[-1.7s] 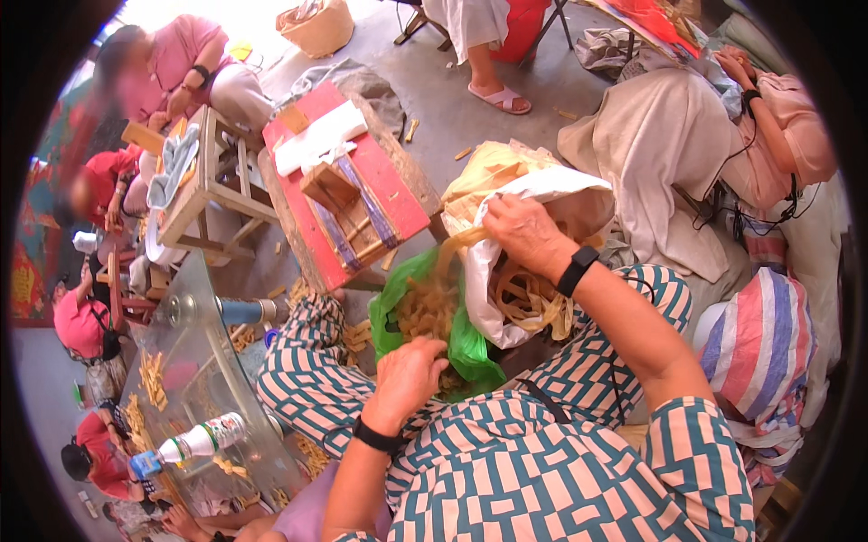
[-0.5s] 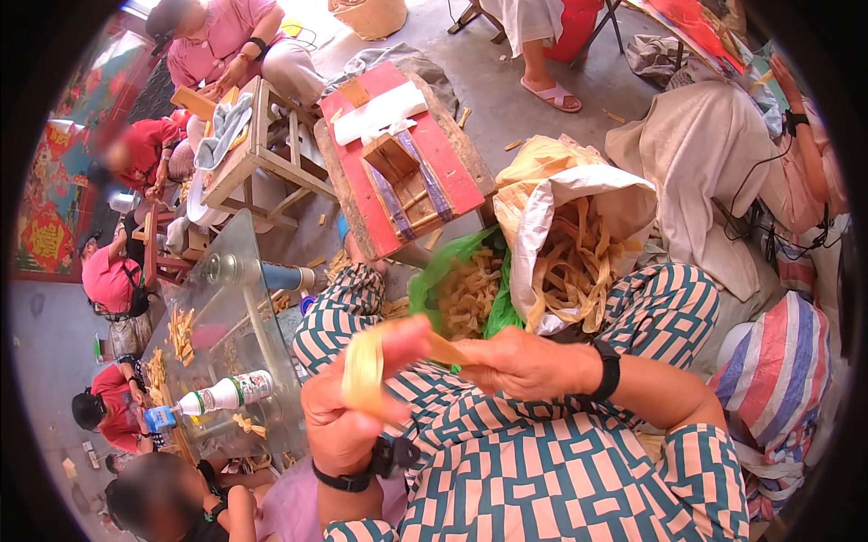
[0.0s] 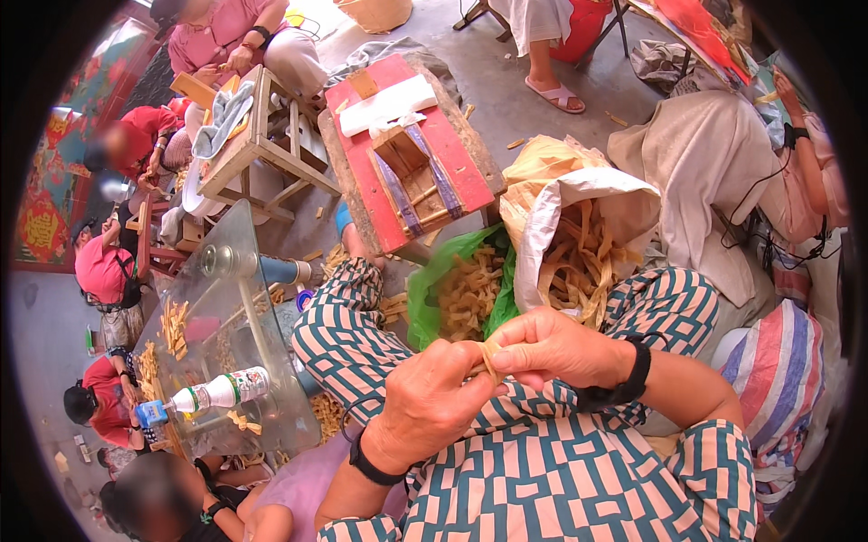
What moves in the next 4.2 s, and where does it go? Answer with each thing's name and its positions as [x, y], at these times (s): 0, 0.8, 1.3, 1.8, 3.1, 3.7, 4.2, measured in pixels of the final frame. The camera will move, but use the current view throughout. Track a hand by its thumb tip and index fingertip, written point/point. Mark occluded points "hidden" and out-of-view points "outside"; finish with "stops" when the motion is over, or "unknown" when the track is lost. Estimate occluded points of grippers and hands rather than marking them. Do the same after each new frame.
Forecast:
long pale yellow tofu skin strip: [488, 356] [476, 334] [463, 319] [498, 363] [452, 294] [477, 323] [452, 317]
left hand: [488, 387]/[488, 375] [474, 355]/[459, 346] [401, 323]/[415, 322] [471, 373]/[476, 355] [435, 309]/[454, 320] [476, 363]/[481, 345] [424, 338]/[415, 324]
right hand: [490, 355]/[486, 371] [481, 344]/[447, 300] [518, 331]/[505, 316] [540, 358]/[524, 351] [477, 258]/[462, 243] [476, 331]/[489, 356] [465, 328]/[454, 322]

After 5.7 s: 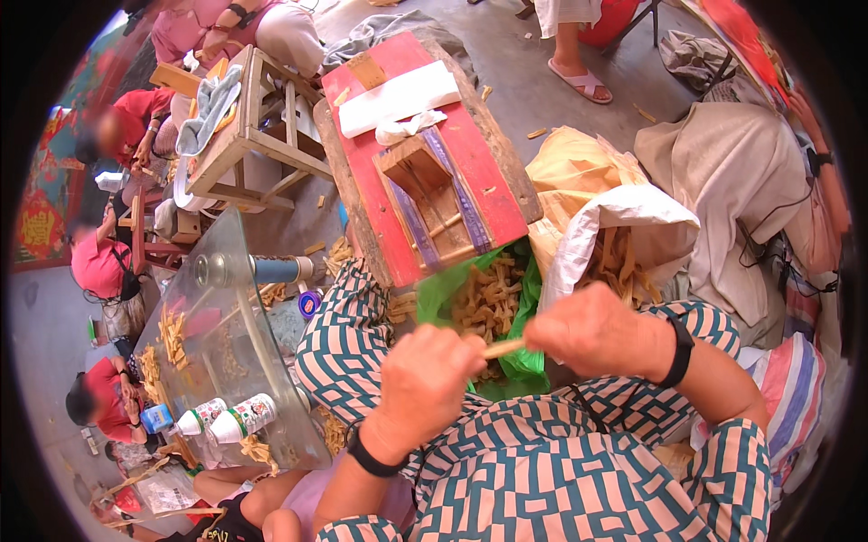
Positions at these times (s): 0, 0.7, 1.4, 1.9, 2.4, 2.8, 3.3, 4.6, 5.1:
long pale yellow tofu skin strip: [503, 348] [487, 238] [452, 498] [473, 409] [499, 426] [502, 374] [479, 381] [440, 188] [471, 331]
left hand: [469, 358]/[474, 344] [421, 278]/[417, 256] outside [486, 439]/[488, 431] [469, 417]/[482, 408] [492, 404]/[491, 396] [430, 377]/[427, 378] [400, 212]/[400, 205] [442, 327]/[456, 305]
right hand: [543, 339]/[546, 334] [518, 233]/[514, 221] [543, 446]/[520, 420] [501, 441]/[502, 433] [513, 421]/[504, 424] [504, 381]/[480, 340] [523, 380]/[497, 350] [473, 175]/[489, 174] [519, 312]/[503, 303]

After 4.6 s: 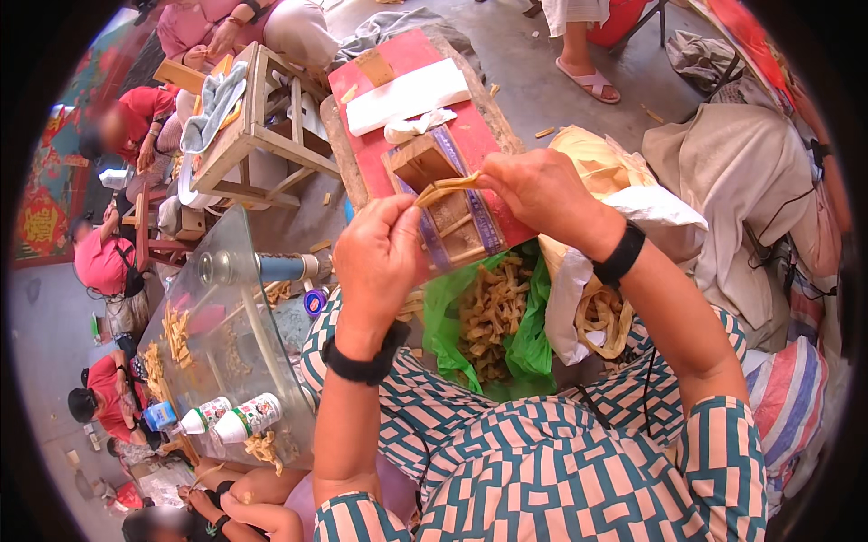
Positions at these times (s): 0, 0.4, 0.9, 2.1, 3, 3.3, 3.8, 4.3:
long pale yellow tofu skin strip: [450, 187] [481, 332] [474, 375] [513, 361] [507, 343] [531, 388] [451, 199] [500, 286]
left hand: [409, 211]/[410, 204] [452, 327]/[465, 306] [487, 456]/[504, 432] [507, 405]/[505, 397] [474, 380]/[469, 347] [496, 399]/[504, 386] [403, 218]/[411, 210] [404, 283]/[407, 274]
right hand: [484, 174]/[500, 173] [529, 313]/[514, 304] [523, 372]/[509, 369] [515, 361]/[513, 333] [561, 351]/[563, 347] [575, 383]/[574, 378] [508, 187]/[501, 184] [537, 267]/[532, 257]

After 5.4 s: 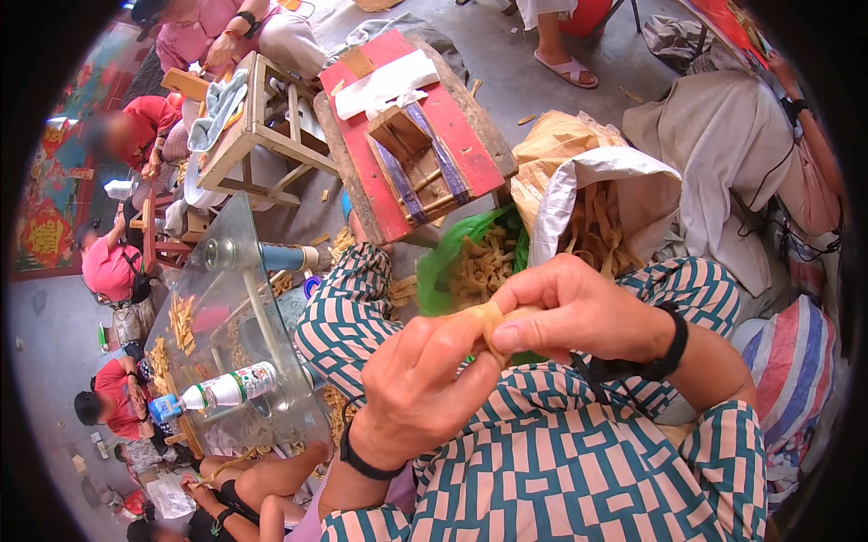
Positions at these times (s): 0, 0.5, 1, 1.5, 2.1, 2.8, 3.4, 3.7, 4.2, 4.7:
long pale yellow tofu skin strip: [484, 322] [486, 303] [479, 296] [463, 295] [502, 328] [467, 136] [485, 303] [408, 361] [456, 345] [526, 211]
left hand: [487, 354]/[494, 346] [440, 313]/[449, 298] [477, 319]/[468, 304] [414, 300]/[418, 295] [472, 339]/[467, 326] [387, 198]/[386, 190] [461, 309]/[475, 331] [271, 480]/[289, 486] [147, 503]/[172, 520] [397, 419]/[422, 411]
right hand: [492, 332]/[488, 346] [498, 305]/[493, 299] [487, 304]/[455, 269] [512, 303]/[510, 296] [538, 324]/[548, 321] [494, 141]/[496, 136] [514, 287]/[519, 278] [506, 282]/[507, 246] [561, 277]/[564, 274] [618, 224]/[609, 188]

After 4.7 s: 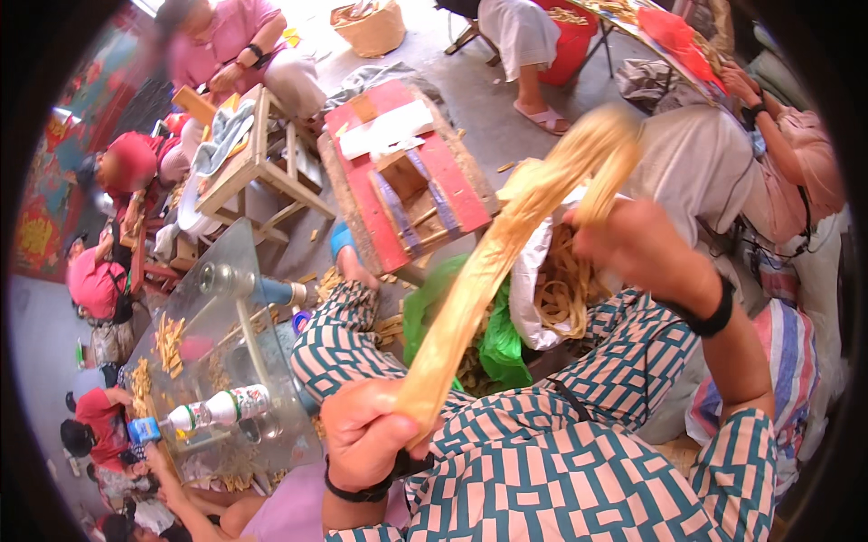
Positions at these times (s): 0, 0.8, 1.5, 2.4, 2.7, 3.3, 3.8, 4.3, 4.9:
long pale yellow tofu skin strip: [505, 237] [404, 365] [454, 322] [445, 320] [436, 329] [440, 308] [431, 330] [444, 324] [469, 332]
left hand: [406, 417]/[426, 411] [354, 388]/[386, 392] [471, 362]/[477, 349] [446, 330]/[442, 322] [389, 324]/[388, 323] [415, 338]/[397, 311] [425, 342]/[414, 322] [422, 360]/[399, 324] [424, 335]/[437, 307]
right hand: [581, 247]/[571, 217] [450, 378]/[442, 376] [473, 323]/[472, 342] [448, 325]/[423, 273] [474, 324]/[448, 291] [493, 322]/[490, 315] [475, 359]/[457, 350] [481, 331]/[483, 329] [501, 334]/[507, 340]

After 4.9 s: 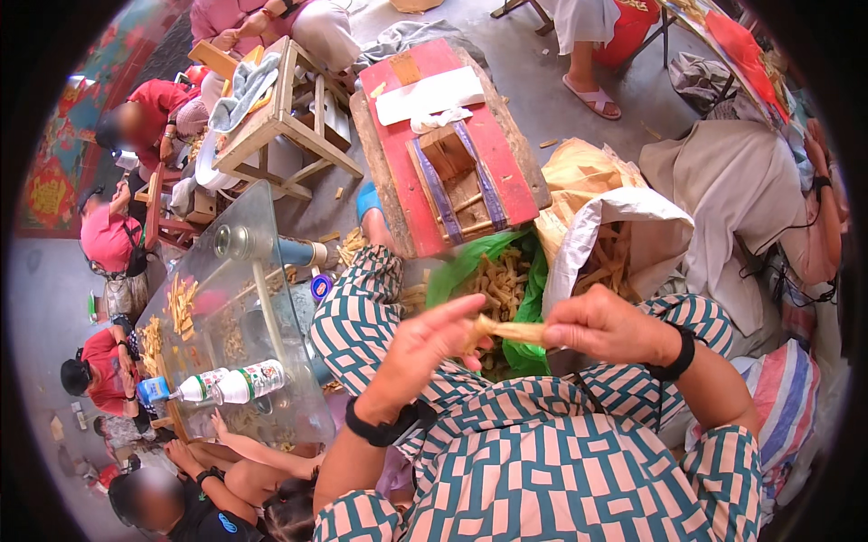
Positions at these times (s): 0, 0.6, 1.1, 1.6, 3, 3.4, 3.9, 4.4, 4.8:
long pale yellow tofu skin strip: [510, 331] [546, 308] [519, 339] [509, 385] [451, 171] [499, 220] [490, 302] [521, 355] [531, 372]
left hand: [465, 328]/[479, 295] [368, 317]/[385, 328] [484, 352]/[494, 346] [503, 381]/[507, 402] [418, 187]/[417, 182] [432, 237]/[432, 220] [423, 343]/[448, 358] [522, 387]/[528, 373] [498, 356]/[509, 346]
right hand: [544, 340]/[546, 344] [568, 330]/[565, 327] [554, 356]/[546, 346] [517, 394]/[528, 381] [482, 159]/[496, 160] [528, 226]/[529, 220] [546, 269]/[537, 256] [532, 367]/[529, 384] [553, 367]/[542, 374]

